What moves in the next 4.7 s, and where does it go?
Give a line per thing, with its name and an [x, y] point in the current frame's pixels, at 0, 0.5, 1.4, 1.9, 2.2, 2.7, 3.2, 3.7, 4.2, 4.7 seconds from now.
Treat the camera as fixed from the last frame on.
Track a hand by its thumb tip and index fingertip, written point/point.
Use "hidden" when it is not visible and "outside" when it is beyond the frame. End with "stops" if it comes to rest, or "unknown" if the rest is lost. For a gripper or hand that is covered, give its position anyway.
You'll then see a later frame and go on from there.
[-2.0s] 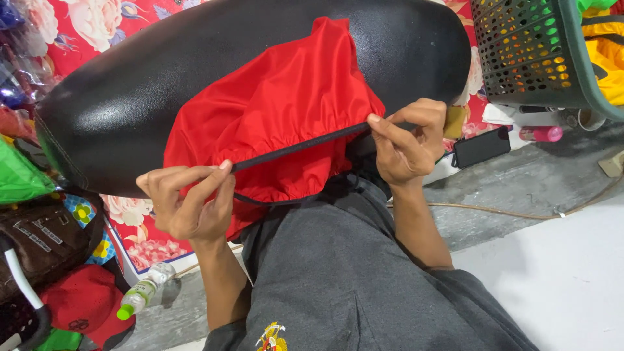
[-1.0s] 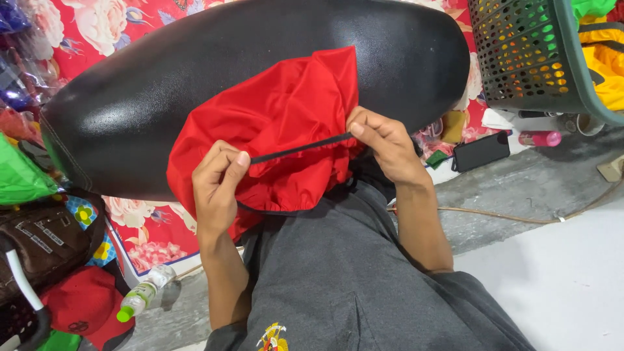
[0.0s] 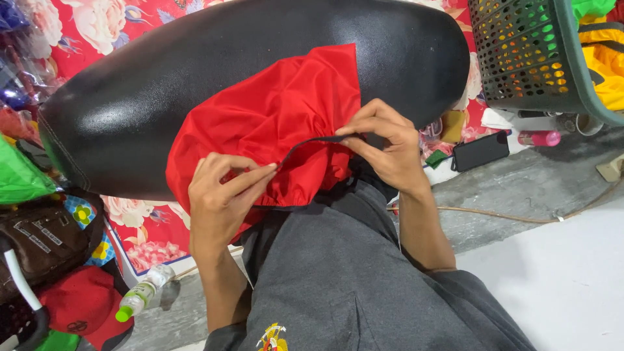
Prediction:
red fabric seat cover with black elastic trim: [271, 132] [273, 129] [291, 117] [295, 115] [298, 116] [299, 115] [296, 124] [292, 126] [289, 129] [300, 117]
left hand: [269, 170]/[272, 170] [262, 173]/[255, 165] [282, 162]/[285, 170] [285, 152]/[282, 162] [290, 150]/[288, 157] [302, 155]/[306, 159] [153, 180]/[161, 182] [86, 215]/[123, 223] [169, 165]/[150, 175] [297, 141]/[298, 154]
right hand: [338, 138]/[338, 131] [352, 129]/[359, 138] [365, 122]/[363, 130] [360, 116]/[353, 125] [319, 151]/[316, 139] [317, 143]/[315, 147] [321, 140]/[323, 139] [324, 135]/[326, 135] [325, 144]/[330, 144] [339, 131]/[340, 141]

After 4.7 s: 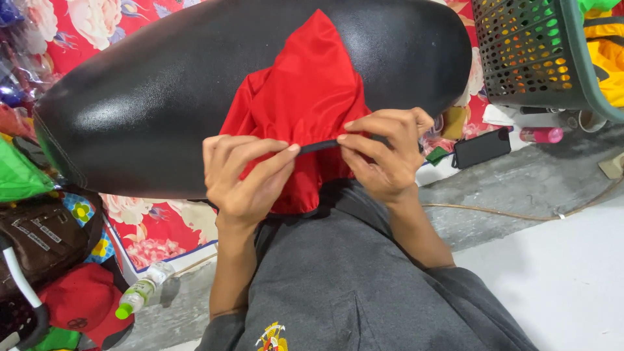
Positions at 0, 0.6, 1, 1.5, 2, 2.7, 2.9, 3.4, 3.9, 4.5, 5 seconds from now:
red fabric seat cover with black elastic trim: [297, 115] [297, 118] [296, 119] [291, 129] [292, 128] [293, 125] [293, 122] [289, 119] stops
left hand: [295, 140]/[296, 153] [272, 153]/[271, 166] [260, 155]/[260, 165] [274, 150]/[275, 168] [253, 141]/[259, 163] [282, 163]/[282, 152] [258, 150]/[272, 151] [294, 160]/[280, 174] [292, 133]/[297, 149] [317, 156]/[283, 189] [309, 162]/[307, 164]
right hand: [337, 129]/[339, 140] [354, 132]/[363, 134] [356, 130]/[366, 129] [342, 142]/[341, 155] [354, 120]/[351, 139] [332, 146]/[326, 140] [335, 134]/[329, 133] [342, 132]/[342, 148] [333, 148]/[339, 140] [339, 135]/[332, 140] [338, 136]/[343, 140]

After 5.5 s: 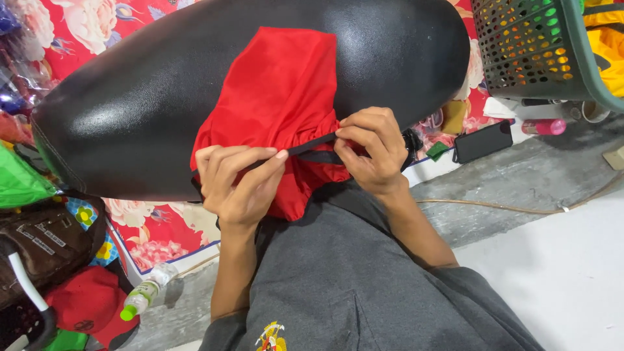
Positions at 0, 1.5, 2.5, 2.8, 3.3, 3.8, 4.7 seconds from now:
red fabric seat cover with black elastic trim: [275, 119] [274, 131] [279, 134] [281, 136] [281, 137] [279, 137] [280, 132]
left hand: [283, 143]/[286, 157] [234, 168]/[245, 174] [301, 173]/[295, 163] [249, 164]/[283, 168] [241, 156]/[280, 171] [241, 155]/[279, 172] [282, 151]/[287, 161]
right hand: [341, 123]/[337, 131] [378, 121]/[375, 129] [344, 129]/[353, 154] [352, 123]/[362, 150] [349, 124]/[360, 150] [347, 126]/[355, 151] [341, 143]/[353, 146]

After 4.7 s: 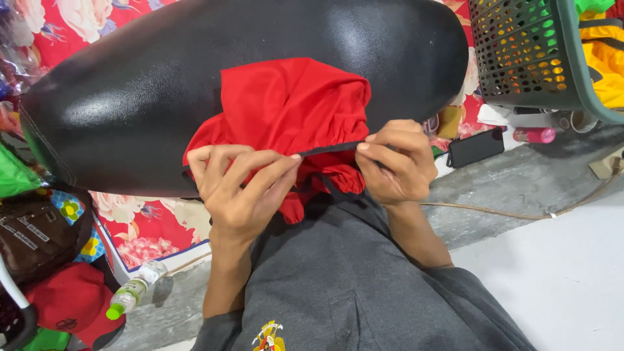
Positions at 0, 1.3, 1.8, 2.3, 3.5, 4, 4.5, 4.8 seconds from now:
left hand: [291, 149]/[295, 159] [216, 162]/[220, 173] [264, 144]/[268, 143] [259, 141]/[266, 159] [228, 165]/[242, 168] [285, 141]/[297, 149] [232, 162]/[238, 176] [223, 160]/[230, 175]
right hand: [347, 143]/[359, 146] [381, 119]/[365, 129] [336, 127]/[337, 121] [348, 121]/[347, 141] [352, 132]/[361, 145] [357, 144]/[358, 160] [366, 122]/[354, 136] [376, 131]/[373, 141]

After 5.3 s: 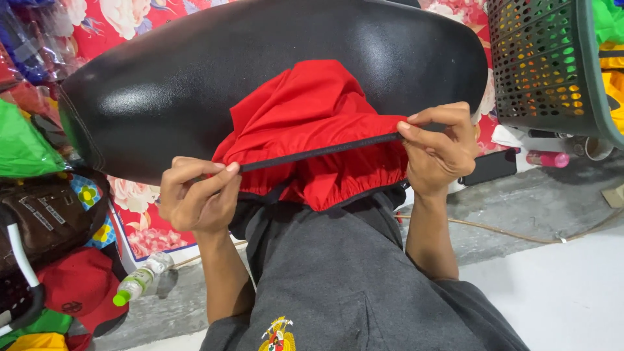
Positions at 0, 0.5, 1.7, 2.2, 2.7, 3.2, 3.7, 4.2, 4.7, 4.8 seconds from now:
red fabric seat cover with black elastic trim: [310, 137] [311, 134] [309, 135] [309, 135] [310, 133] [310, 131] [319, 132] [323, 130] [320, 132] [318, 132]
left hand: [234, 154]/[235, 168] [239, 155]/[238, 167] [265, 146]/[267, 167] [264, 144]/[264, 167] [255, 149]/[271, 158] [325, 167]/[309, 150] [307, 142]/[307, 157] [275, 145]/[274, 161] [269, 150]/[268, 161] [281, 152]/[286, 157]
right hand: [395, 116]/[399, 125] [396, 117]/[399, 125] [378, 123]/[378, 139] [378, 121]/[377, 136] [363, 140]/[367, 141] [373, 139]/[378, 152] [373, 138]/[381, 147] [385, 129]/[389, 138] [389, 126]/[391, 133] [378, 132]/[376, 136]

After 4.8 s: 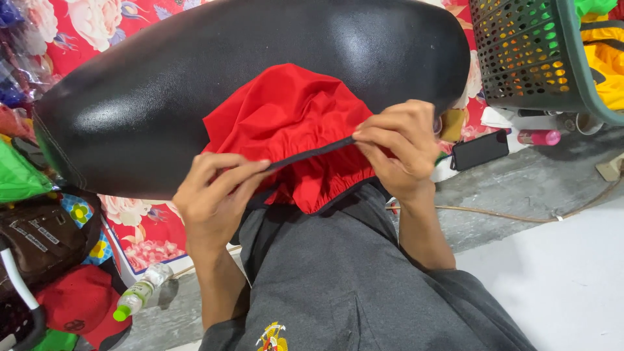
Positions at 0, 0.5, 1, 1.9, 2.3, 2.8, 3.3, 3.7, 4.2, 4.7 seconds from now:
left hand: [258, 158]/[262, 163] [254, 152]/[253, 177] [249, 147]/[251, 173] [233, 160]/[266, 155] [308, 153]/[313, 162] [271, 151]/[268, 161] [248, 166]/[252, 168] [237, 164]/[243, 164] [278, 163]/[278, 162] [258, 153]/[264, 164]
right hand: [353, 129]/[352, 134] [349, 133]/[349, 150] [352, 124]/[352, 142] [343, 140]/[346, 156] [349, 144]/[347, 158] [356, 129]/[361, 140] [369, 130]/[378, 134] [378, 124]/[385, 128] [339, 147]/[339, 145] [356, 133]/[356, 148]

